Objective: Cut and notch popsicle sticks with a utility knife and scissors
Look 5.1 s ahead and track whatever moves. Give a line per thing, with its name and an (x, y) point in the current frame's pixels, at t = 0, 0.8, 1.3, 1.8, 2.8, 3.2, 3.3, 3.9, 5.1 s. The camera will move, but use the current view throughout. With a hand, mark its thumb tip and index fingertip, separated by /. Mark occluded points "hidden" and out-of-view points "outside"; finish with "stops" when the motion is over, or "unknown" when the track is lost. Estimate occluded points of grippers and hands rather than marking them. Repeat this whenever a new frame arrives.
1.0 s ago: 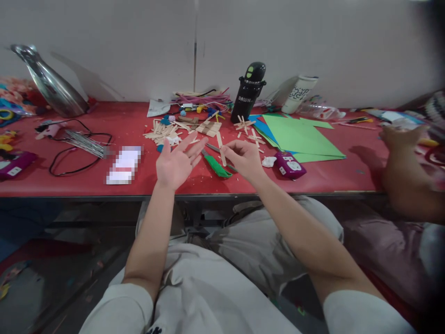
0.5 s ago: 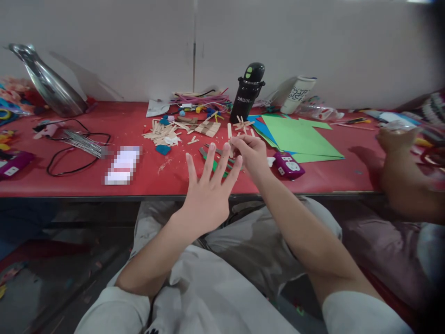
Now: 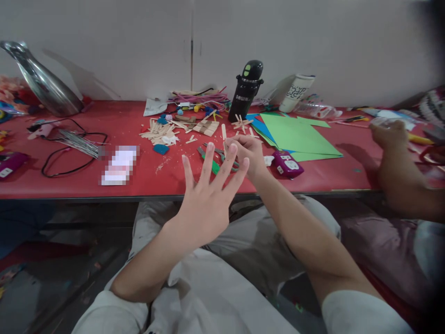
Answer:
wooden popsicle stick: (225, 138) (208, 151) (199, 149) (199, 149) (211, 146) (211, 147) (212, 147) (210, 151) (197, 152)
wooden popsicle stick: hidden hidden (244, 146) (245, 142) (224, 153) (223, 153) (223, 153) (222, 155) (231, 150)
thin wooden stick: hidden hidden hidden (245, 138) (207, 146) (206, 146) (206, 146) (207, 146) (200, 150)
left hand: (217, 195)/(246, 160) (202, 155)/(202, 159) (191, 152)/(192, 158) (193, 153)/(193, 158) (216, 156)/(215, 158) (215, 155)/(212, 158) (215, 154)/(212, 158) (212, 158)/(208, 159) (202, 152)/(189, 151)

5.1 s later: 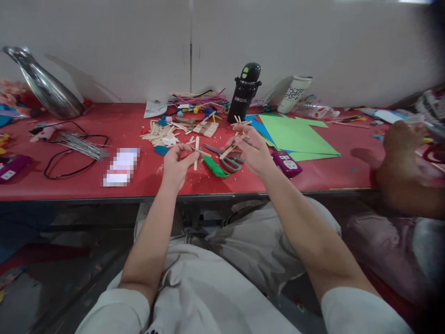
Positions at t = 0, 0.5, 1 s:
left hand: (201, 152)/(189, 152) (205, 155)/(197, 143) (205, 153)/(196, 149)
right hand: (233, 136)/(235, 131) (218, 152)/(216, 155) (219, 153)/(221, 156)

